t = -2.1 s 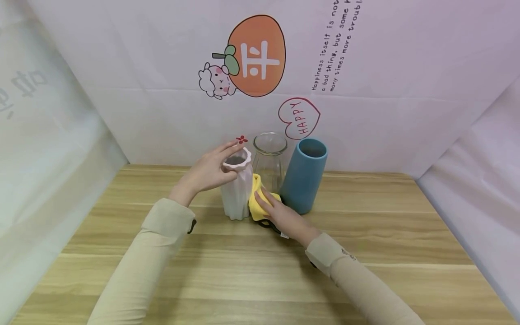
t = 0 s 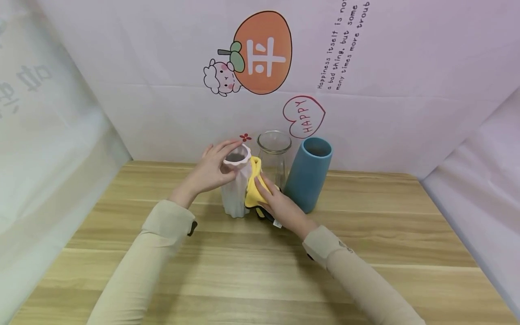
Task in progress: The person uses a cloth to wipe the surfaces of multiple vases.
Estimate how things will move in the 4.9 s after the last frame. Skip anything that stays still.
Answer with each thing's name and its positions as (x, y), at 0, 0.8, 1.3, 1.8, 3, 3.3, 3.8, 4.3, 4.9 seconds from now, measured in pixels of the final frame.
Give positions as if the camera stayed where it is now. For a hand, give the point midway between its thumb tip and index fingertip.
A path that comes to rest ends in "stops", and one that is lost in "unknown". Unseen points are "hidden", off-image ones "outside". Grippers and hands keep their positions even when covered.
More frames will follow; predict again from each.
yellow cloth with black trim: (256, 188) (260, 196) (253, 167) (254, 180) (253, 170) (246, 167) (251, 182) (258, 196) (247, 167)
right hand: (261, 192) (264, 199) (261, 166) (260, 177) (262, 169) (255, 165) (256, 183) (260, 199) (256, 168)

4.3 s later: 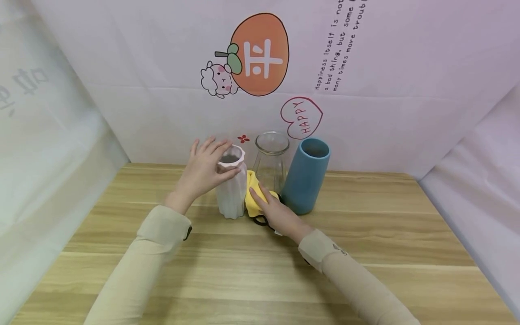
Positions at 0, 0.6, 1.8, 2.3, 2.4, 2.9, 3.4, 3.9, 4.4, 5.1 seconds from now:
yellow cloth with black trim: (256, 198) (245, 169) (251, 193) (245, 166) (245, 166) (247, 191) (251, 193) (244, 167) (244, 178) (254, 199)
right hand: (259, 200) (254, 169) (255, 193) (254, 164) (253, 164) (253, 189) (257, 190) (253, 166) (250, 180) (256, 203)

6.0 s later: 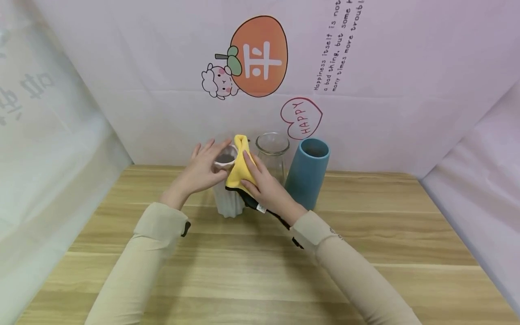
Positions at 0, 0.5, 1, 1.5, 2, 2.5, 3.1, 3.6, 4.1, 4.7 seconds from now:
yellow cloth with black trim: (241, 168) (244, 186) (249, 180) (241, 166) (250, 194) (251, 191) (240, 167) (243, 178) (252, 196) (243, 166)
right hand: (249, 167) (251, 189) (256, 177) (248, 164) (255, 192) (257, 187) (248, 165) (249, 178) (256, 198) (250, 166)

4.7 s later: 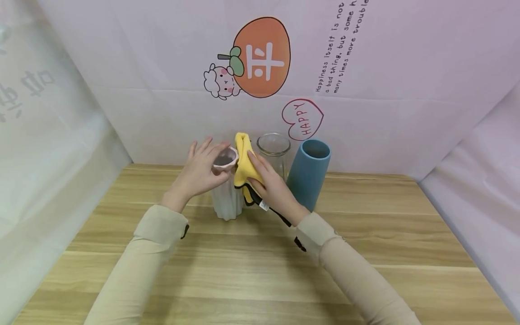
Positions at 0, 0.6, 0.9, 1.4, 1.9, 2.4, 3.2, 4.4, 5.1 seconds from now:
yellow cloth with black trim: (245, 166) (241, 178) (246, 191) (249, 191) (239, 164) (243, 184) (246, 173) (249, 198) (244, 165)
right hand: (252, 167) (249, 178) (252, 192) (255, 188) (247, 162) (249, 184) (254, 171) (253, 201) (252, 164)

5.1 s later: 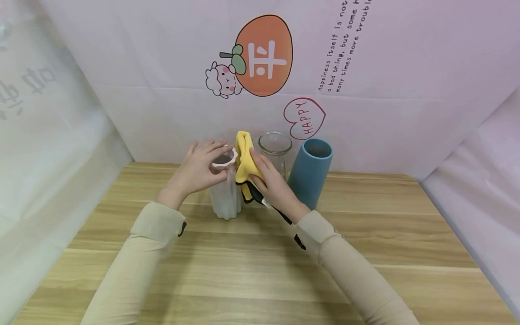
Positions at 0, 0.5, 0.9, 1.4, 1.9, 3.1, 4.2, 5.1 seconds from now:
yellow cloth with black trim: (245, 164) (239, 175) (247, 195) (247, 176) (237, 168) (244, 170) (241, 185) (248, 193)
right hand: (254, 163) (245, 174) (251, 196) (255, 173) (244, 168) (252, 170) (247, 184) (254, 194)

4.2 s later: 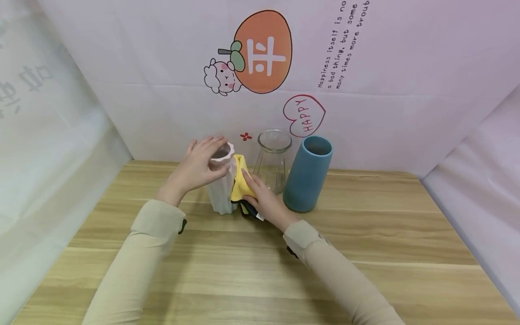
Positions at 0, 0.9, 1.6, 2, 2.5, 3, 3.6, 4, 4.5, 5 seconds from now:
yellow cloth with black trim: (241, 183) (248, 192) (269, 192) (283, 200) (308, 209) (320, 210) (351, 212) (367, 199) (363, 195) (364, 202)
left hand: (233, 153) (233, 152) (224, 146) (213, 141) (208, 140) (204, 140) (201, 141) stops
right hand: (247, 183) (254, 193) (277, 185) (293, 190) (314, 201) (330, 205) (359, 206) (374, 198) (372, 196) (359, 198)

